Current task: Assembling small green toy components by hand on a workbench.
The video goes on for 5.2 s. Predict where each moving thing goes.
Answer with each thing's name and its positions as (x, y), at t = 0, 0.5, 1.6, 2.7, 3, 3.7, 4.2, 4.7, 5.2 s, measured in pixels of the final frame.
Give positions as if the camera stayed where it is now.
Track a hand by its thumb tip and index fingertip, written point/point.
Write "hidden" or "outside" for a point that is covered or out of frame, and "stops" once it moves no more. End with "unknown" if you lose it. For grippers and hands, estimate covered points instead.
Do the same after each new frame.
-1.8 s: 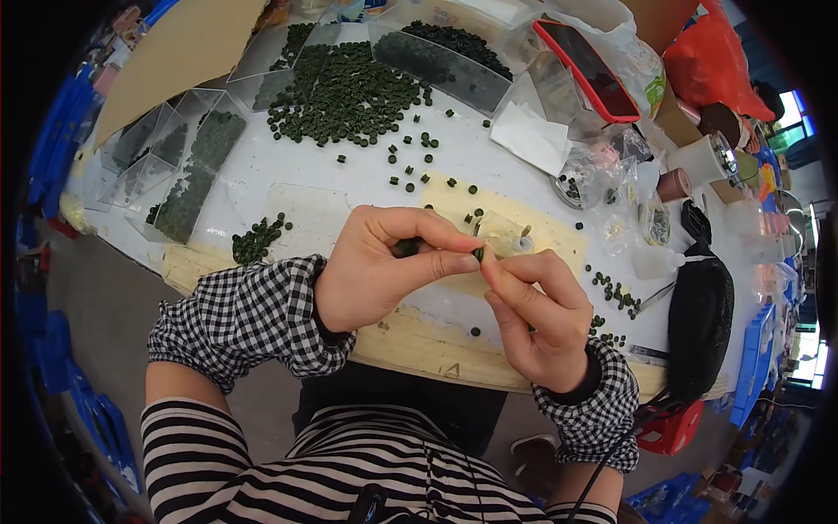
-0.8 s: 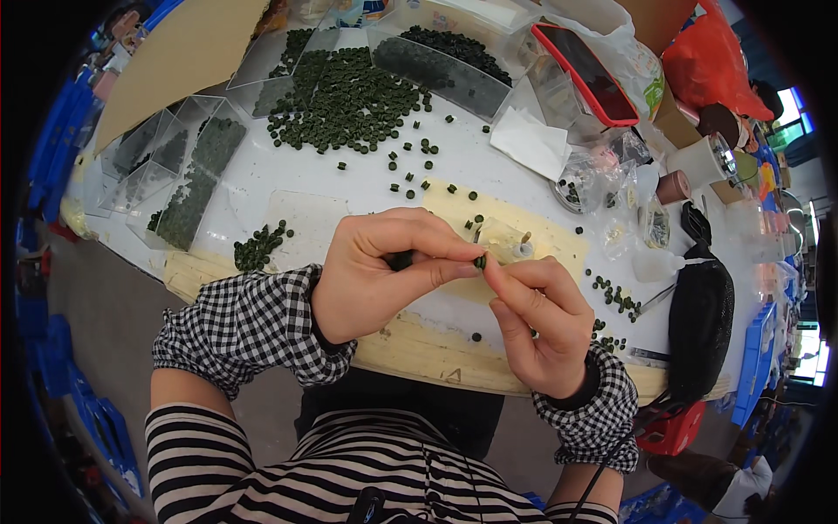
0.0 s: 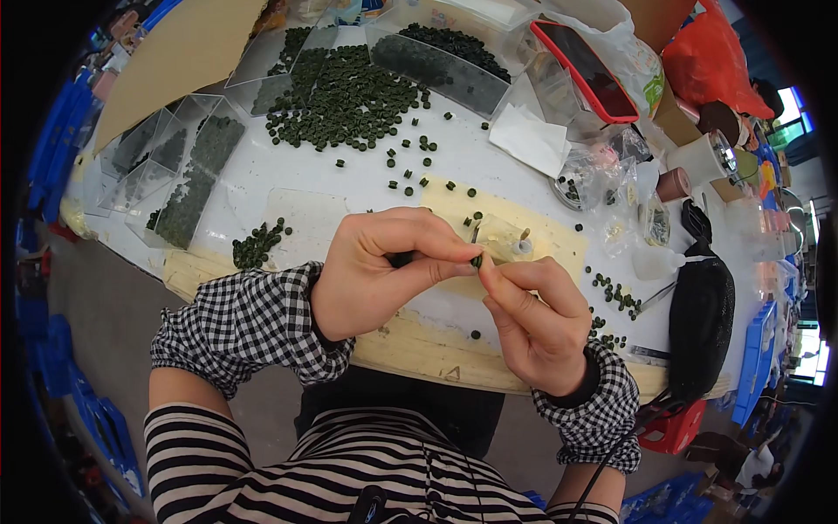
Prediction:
small green toy wheel: (477, 261) (478, 260) (478, 263) (474, 276) (473, 278) (475, 270) (477, 259) (477, 257) (480, 249)
left hand: (454, 273)/(472, 261) (457, 276)/(472, 254) (462, 281)/(470, 255) (453, 288)/(470, 267) (451, 287)/(466, 269) (455, 284)/(466, 263) (464, 283)/(466, 260) (466, 281)/(466, 260) (464, 266)/(485, 241)

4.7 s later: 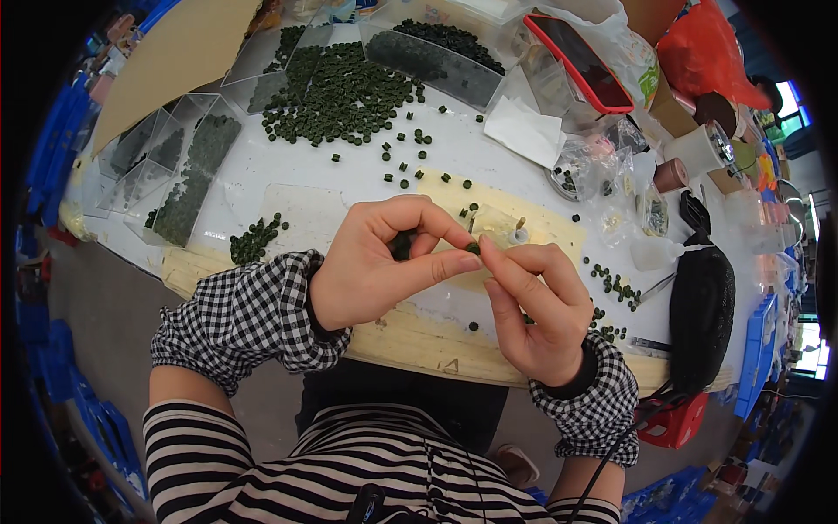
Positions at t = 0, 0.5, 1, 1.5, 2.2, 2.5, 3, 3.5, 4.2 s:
small green toy wheel: (473, 248) (475, 239) (478, 242) (473, 247) (426, 190) hidden hidden hidden hidden
left hand: (462, 271)/(462, 251) (459, 256)/(480, 231) (458, 259)/(482, 229) (458, 262)/(479, 236) (423, 198)/(432, 177) (434, 211)/(444, 187) (462, 217)/(475, 200) (433, 170)/(450, 151) (367, 172)/(351, 159)

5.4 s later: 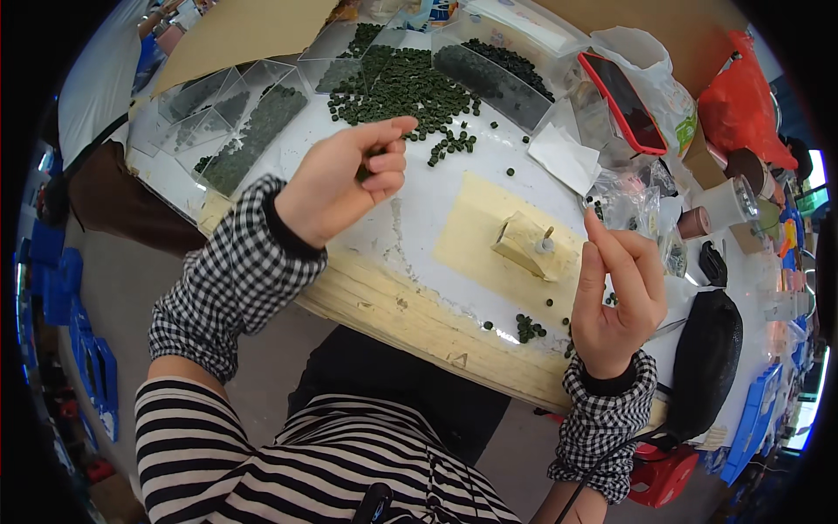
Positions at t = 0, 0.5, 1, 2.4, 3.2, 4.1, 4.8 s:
small green toy wheel: hidden hidden hidden (523, 249) (519, 237) (518, 228) (516, 231)
handful of green toy wheels: (365, 168) (406, 302) hidden hidden (458, 223) (449, 216) (446, 219)
left hand: (400, 129)/(414, 128) (424, 252)/(451, 275) (508, 198)/(536, 197) (506, 240)/(532, 241) (503, 237)/(527, 228) (500, 244)/(511, 219) (494, 241)/(508, 231)
right hand: (587, 245)/(592, 213) (574, 226)/(576, 204) (556, 238)/(564, 221) (574, 249)/(578, 234) (586, 233)/(597, 237) (528, 264)/(530, 222) (519, 271)/(520, 228)

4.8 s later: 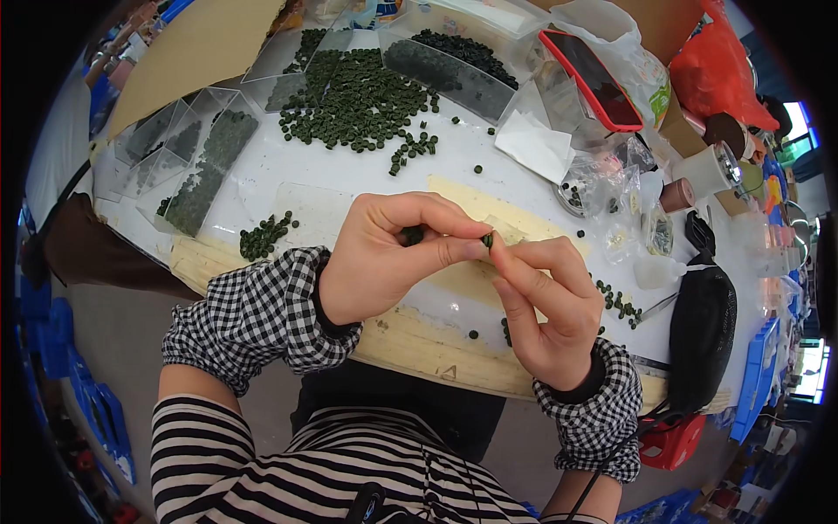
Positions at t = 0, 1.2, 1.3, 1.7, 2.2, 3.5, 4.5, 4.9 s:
handful of green toy wheels: (411, 236) (410, 230) (410, 231) (410, 230) (409, 234) (408, 238) (405, 252) hidden

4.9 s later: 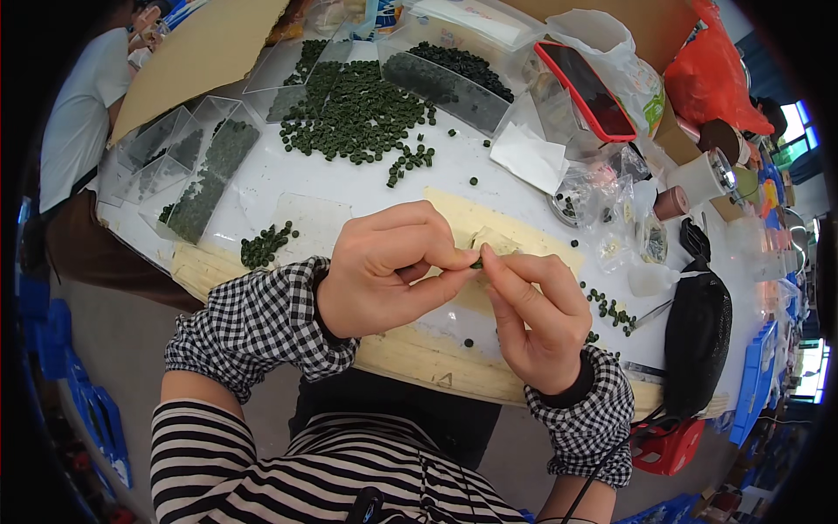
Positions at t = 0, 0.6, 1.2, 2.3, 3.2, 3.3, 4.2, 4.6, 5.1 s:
small green toy wheel: (477, 263) (477, 263) (477, 267) (482, 263) (483, 267) (482, 265) (485, 248) stops
handful of green toy wheels: hidden hidden hidden hidden hidden hidden (419, 239) (419, 243) (411, 254)
left hand: (459, 276)/(470, 264) (458, 269)/(471, 254) (460, 273)/(473, 258) (466, 274)/(474, 254) (469, 277)/(478, 257) (468, 276)/(477, 256) (473, 262)/(485, 247) (472, 259)/(496, 238) (468, 264)/(495, 237)
right hand: (491, 286)/(486, 249) (496, 284)/(494, 244) (497, 284)/(493, 246) (545, 269)/(558, 256) (525, 266)/(537, 257) (537, 266)/(548, 258) (532, 251)/(540, 245) (507, 277)/(508, 248) (501, 281)/(500, 248)

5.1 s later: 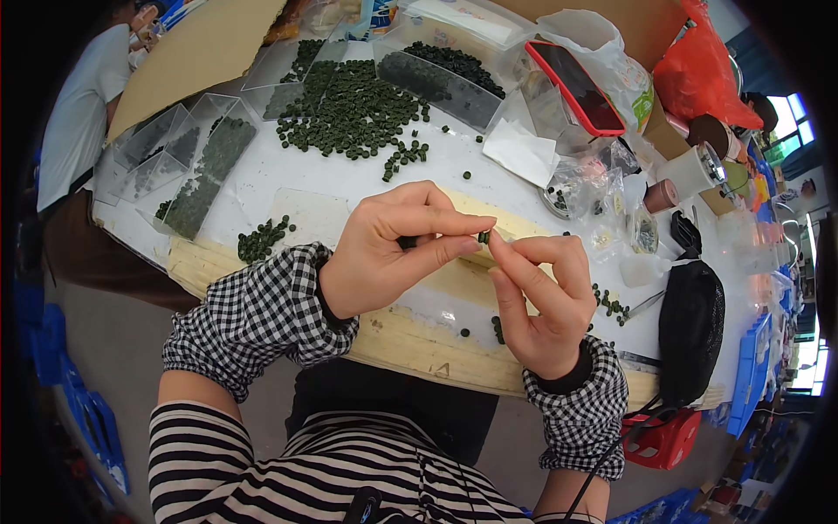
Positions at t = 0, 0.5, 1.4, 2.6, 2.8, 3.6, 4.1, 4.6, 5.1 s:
small green toy wheel: (483, 237) (481, 239) (455, 203) (466, 138) stops
thin metal needle tool: hidden hidden hidden hidden hidden (498, 255) (514, 246) (517, 245) (551, 256)
handful of green toy wheels: (407, 242) hidden hidden (410, 228) (416, 286) hidden hidden hidden hidden
right hand: (496, 269)/(494, 234) (493, 272)/(489, 237) (517, 257)/(521, 224) (540, 238)/(545, 227) (540, 234)/(545, 225) (514, 266)/(521, 248) (528, 251)/(538, 242) (533, 247)/(544, 241) (563, 248)/(572, 246)

